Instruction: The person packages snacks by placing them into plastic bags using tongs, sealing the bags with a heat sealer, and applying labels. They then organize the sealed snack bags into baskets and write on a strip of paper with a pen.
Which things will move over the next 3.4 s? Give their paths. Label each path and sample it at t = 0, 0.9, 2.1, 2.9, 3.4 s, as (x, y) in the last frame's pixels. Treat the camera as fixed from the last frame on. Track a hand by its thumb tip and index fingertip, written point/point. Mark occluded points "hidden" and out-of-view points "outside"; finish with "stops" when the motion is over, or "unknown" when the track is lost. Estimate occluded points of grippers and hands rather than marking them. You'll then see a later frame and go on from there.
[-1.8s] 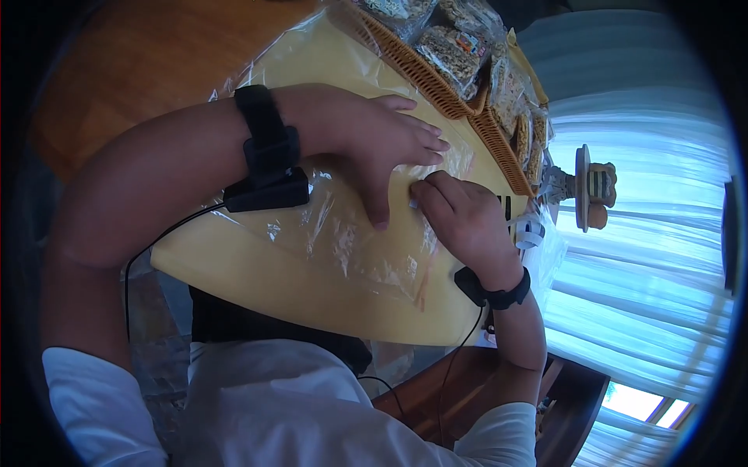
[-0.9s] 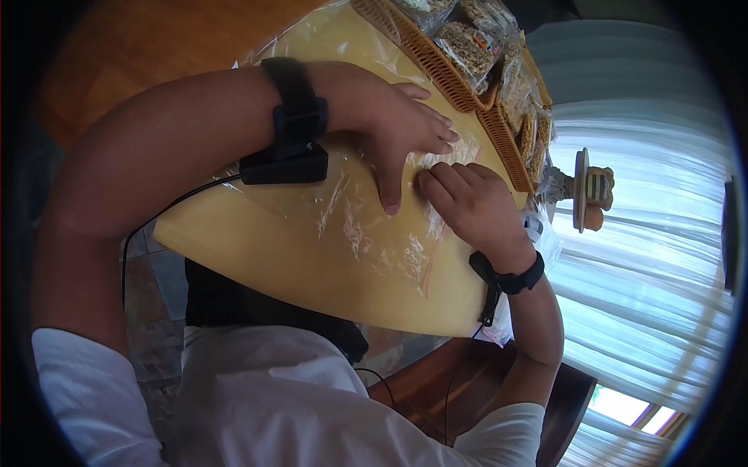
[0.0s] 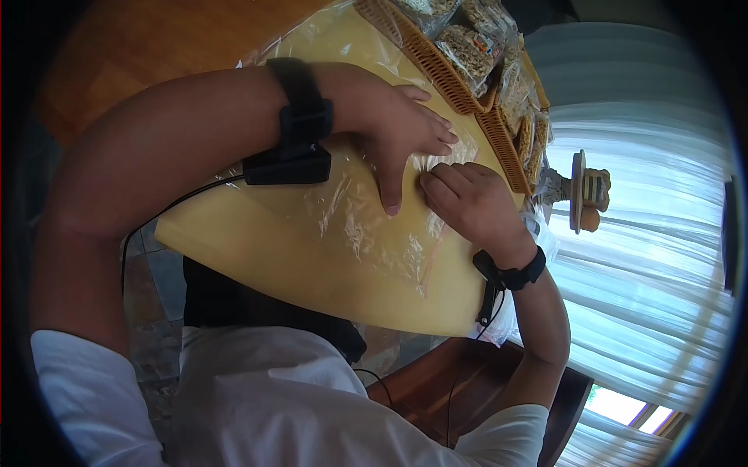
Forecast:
clear plastic bag: (356, 156) (356, 153) (408, 157) (395, 152) (416, 238)
small white label: (428, 192) (437, 199) (544, 168) hidden hidden
right hand: (435, 196)/(432, 186) (449, 210)/(451, 203) (535, 184)/(538, 180) (543, 192)/(545, 182) (480, 208)/(496, 192)

